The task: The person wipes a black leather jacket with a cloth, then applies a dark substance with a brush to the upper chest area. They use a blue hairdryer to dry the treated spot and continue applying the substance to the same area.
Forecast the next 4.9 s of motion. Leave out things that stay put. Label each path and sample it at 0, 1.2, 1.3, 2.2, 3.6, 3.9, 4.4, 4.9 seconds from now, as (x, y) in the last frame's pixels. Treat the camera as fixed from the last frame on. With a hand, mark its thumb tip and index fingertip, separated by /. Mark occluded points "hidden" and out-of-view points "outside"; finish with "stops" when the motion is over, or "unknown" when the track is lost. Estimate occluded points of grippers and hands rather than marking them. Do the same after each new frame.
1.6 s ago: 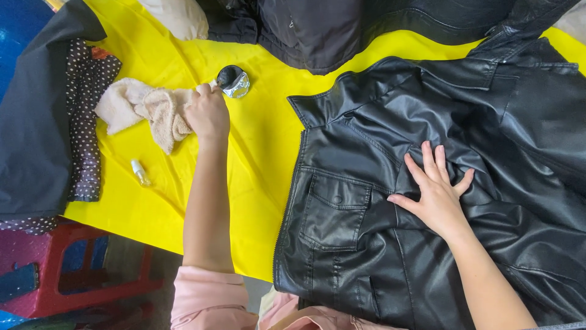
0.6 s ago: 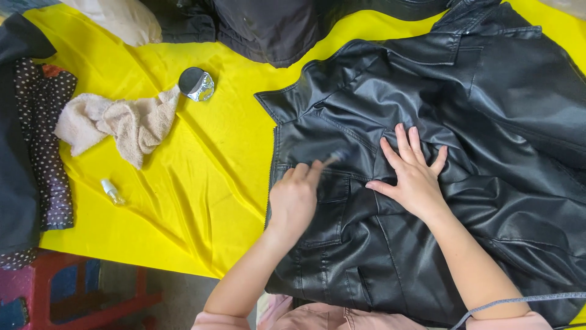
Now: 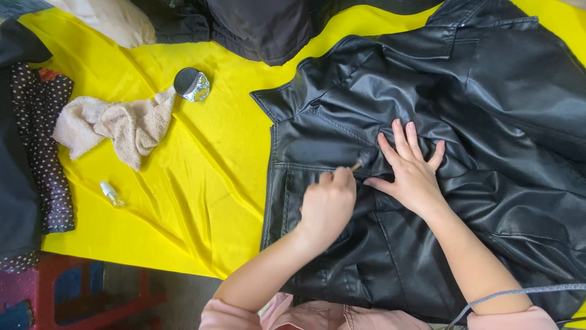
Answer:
wooden stick brush with dark cloth tip: (352, 170) (335, 157) (321, 144) (323, 150) (288, 145) (312, 171) (302, 173) (312, 169)
left hand: (346, 179)/(347, 176) (326, 153)/(337, 157) (310, 141)/(322, 142) (309, 164)/(317, 152) (276, 162)/(278, 156) (296, 186)/(302, 177) (282, 187)/(291, 177) (294, 185)/(303, 176)

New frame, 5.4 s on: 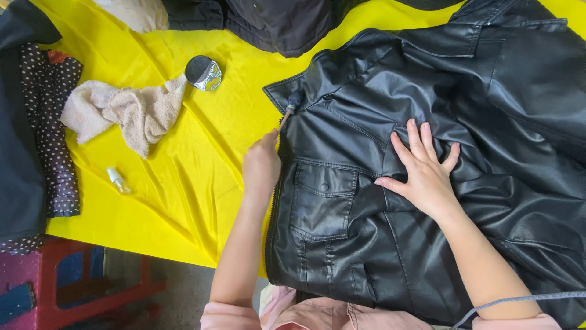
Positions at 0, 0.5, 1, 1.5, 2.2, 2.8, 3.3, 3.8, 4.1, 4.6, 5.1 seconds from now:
wooden stick brush with dark cloth tip: (281, 126) (266, 132) (272, 149) (280, 153) (273, 146) (269, 145) (264, 157) (269, 162) (278, 158) (263, 129) (262, 129)
left hand: (270, 144)/(274, 134) (254, 148)/(259, 141) (256, 169)/(269, 152) (270, 174)/(274, 160) (262, 160)/(266, 153) (255, 163)/(262, 153) (253, 171)/(259, 163) (259, 173)/(265, 166) (268, 172)/(271, 163) (255, 148)/(259, 137) (255, 142)/(260, 133)

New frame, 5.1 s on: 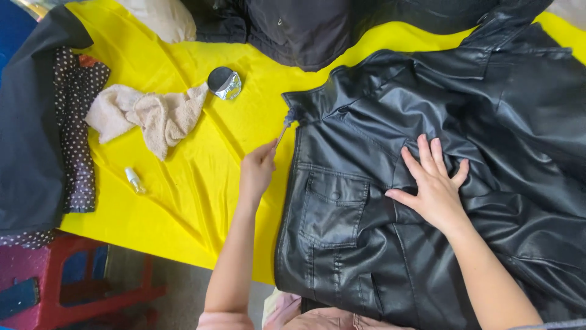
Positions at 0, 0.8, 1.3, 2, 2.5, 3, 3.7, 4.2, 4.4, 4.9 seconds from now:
wooden stick brush with dark cloth tip: (278, 139) (205, 100) (313, 174) (325, 166) (280, 170) (295, 174) (403, 156) (388, 139) (365, 225) (344, 253)
black leather jacket: (441, 182) (441, 182) (441, 182) (441, 182) (441, 182) (456, 191) (475, 205) (467, 194) (454, 199) (460, 196)
left hand: (271, 151)/(276, 143) (201, 119)/(203, 105) (297, 186)/(307, 179) (315, 177)/(321, 169) (271, 186)/(276, 181) (292, 187)/(289, 192) (380, 156)/(399, 137) (373, 137)/(381, 119) (349, 227)/(363, 205) (333, 244)/(347, 233)
right hand: (390, 192)/(404, 151) (391, 194)/(406, 153) (391, 193)/(406, 152) (397, 193)/(412, 152) (460, 222)/(462, 196) (432, 307)/(436, 276) outside (426, 228)/(432, 194) (432, 204)/(453, 171) (440, 182)/(462, 147)

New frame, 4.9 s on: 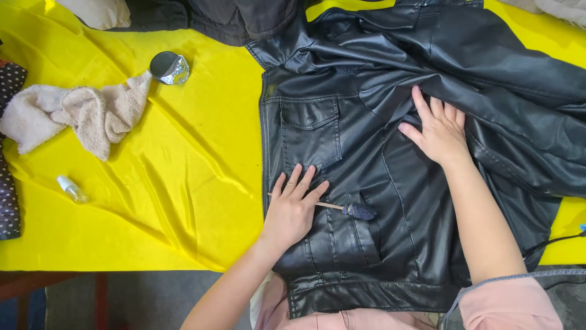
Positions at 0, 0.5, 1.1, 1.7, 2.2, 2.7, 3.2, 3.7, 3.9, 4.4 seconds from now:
wooden stick brush with dark cloth tip: (328, 205) (456, 221) (334, 127) (367, 103) (326, 117) (285, 103) (270, 97) (220, 90) (205, 84) (138, 74)
black leather jacket: (421, 133) (418, 132) (418, 132) (420, 127) (418, 120) (415, 126) (410, 124) (395, 117) stops
left hand: (315, 199)/(327, 185) (454, 255)/(470, 230) (358, 153)/(372, 142) (356, 94)/(370, 89) (312, 107)/(323, 97) (273, 118)/(281, 97) (265, 110)/(272, 93) (235, 105)/(243, 96) (209, 104)/(209, 91) (127, 87)/(134, 79)
right hand: (402, 127)/(415, 91) (421, 79)/(414, 71) (396, 111)/(386, 106) (384, 160)/(384, 127) (375, 159)/(388, 111) (379, 125)/(385, 113) (330, 134)/(331, 102) (332, 143)/(332, 106) stops

